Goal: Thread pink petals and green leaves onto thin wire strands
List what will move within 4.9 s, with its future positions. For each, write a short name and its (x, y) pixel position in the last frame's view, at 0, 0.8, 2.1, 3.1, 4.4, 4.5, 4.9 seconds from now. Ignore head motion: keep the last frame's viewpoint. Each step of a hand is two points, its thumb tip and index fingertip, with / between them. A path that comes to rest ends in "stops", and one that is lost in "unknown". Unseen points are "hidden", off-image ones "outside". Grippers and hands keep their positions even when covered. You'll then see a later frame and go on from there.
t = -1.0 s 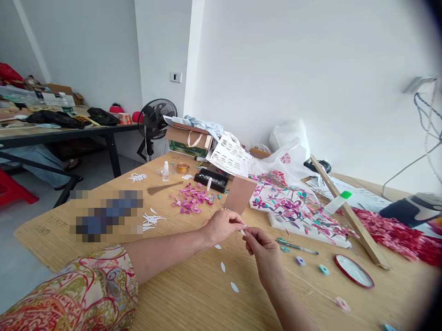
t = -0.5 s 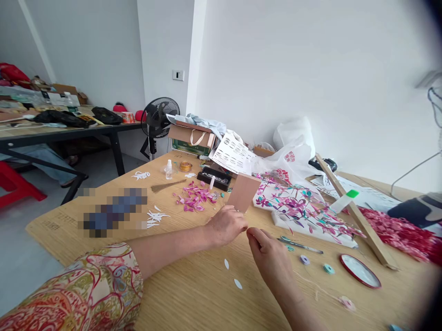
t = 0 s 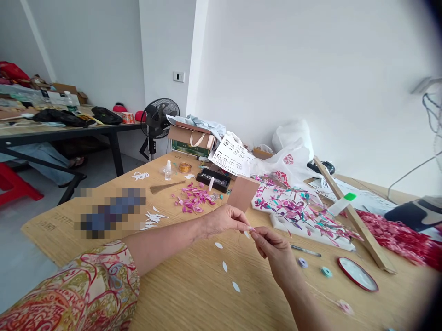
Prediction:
thin wire with white petal form: (247, 233) (246, 238) (244, 229) (249, 238) (243, 229) (244, 227) (245, 242)
left hand: (253, 230)/(251, 232) (252, 237)/(250, 237) (245, 227)/(245, 231) (246, 236)/(247, 241) (248, 226)/(246, 227) (245, 226)/(245, 228) (251, 241)/(250, 242)

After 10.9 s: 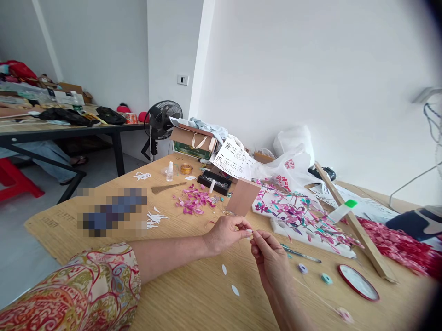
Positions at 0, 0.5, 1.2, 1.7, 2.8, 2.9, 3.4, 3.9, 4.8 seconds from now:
thin wire with white petal form: (251, 232) (250, 231) (249, 231) (248, 230) (246, 230) (247, 239) (245, 229) (246, 246) (244, 256)
left hand: (252, 233)/(253, 232) (251, 231)/(251, 233) (250, 231)/(251, 234) (248, 229)/(247, 232) (245, 229)/(245, 233) (245, 237)/(246, 240) (247, 227)/(247, 229) (253, 247)/(254, 247) (253, 254)/(250, 254)
right hand: (254, 233)/(254, 235) (254, 232)/(254, 236) (252, 232)/(253, 236) (246, 235)/(243, 238) (250, 239)/(245, 243) (254, 238)/(249, 242) (247, 238)/(243, 242) (257, 236)/(253, 240) (253, 241)/(253, 249)

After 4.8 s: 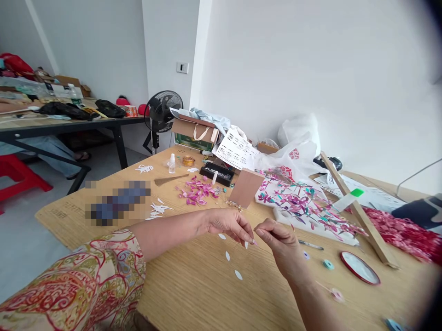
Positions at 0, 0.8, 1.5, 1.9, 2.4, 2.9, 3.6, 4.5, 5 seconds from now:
thin wire with white petal form: (247, 244) (248, 223) (248, 220) (250, 225) (251, 229) (247, 221) (248, 221) (249, 220) (249, 231)
left hand: (256, 242)/(253, 241) (246, 222)/(247, 226) (246, 219)/(247, 223) (255, 223)/(254, 224) (249, 228)/(249, 232) (251, 218)/(250, 220) (254, 217)/(251, 219) (251, 218)/(250, 220) (256, 230)/(253, 230)
right hand: (256, 230)/(256, 237) (254, 228)/(248, 233) (252, 229)/(247, 235) (256, 224)/(251, 229) (257, 228)/(252, 234) (249, 227)/(246, 233) (253, 225)/(248, 230) (250, 228)/(245, 232) (255, 224)/(254, 232)

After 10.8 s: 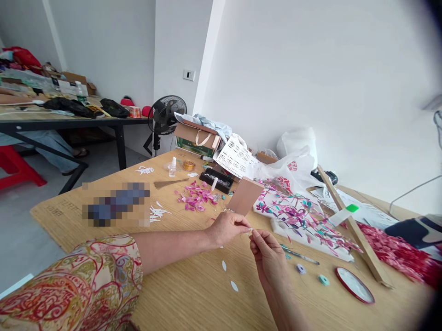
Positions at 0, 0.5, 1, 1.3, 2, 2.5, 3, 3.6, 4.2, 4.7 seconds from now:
thin wire with white petal form: (250, 231) (249, 231) (247, 230) (247, 223) (254, 238) (258, 239) (259, 237) (264, 250) (265, 249) (257, 237)
left hand: (252, 230)/(252, 231) (251, 230)/(251, 231) (250, 227)/(250, 229) (245, 221)/(246, 225) (262, 235)/(259, 235) (256, 239)/(257, 242) (270, 234)/(265, 235) (278, 252)/(272, 250) (266, 247)/(266, 250) (264, 236)/(261, 237)
right hand: (253, 231)/(254, 235) (253, 231)/(253, 235) (250, 232)/(249, 235) (244, 234)/(243, 235) (260, 235)/(259, 242) (271, 243)/(267, 251) (263, 241)/(261, 249) (273, 237)/(272, 245) (278, 242)/(275, 250) (254, 250)/(251, 259)

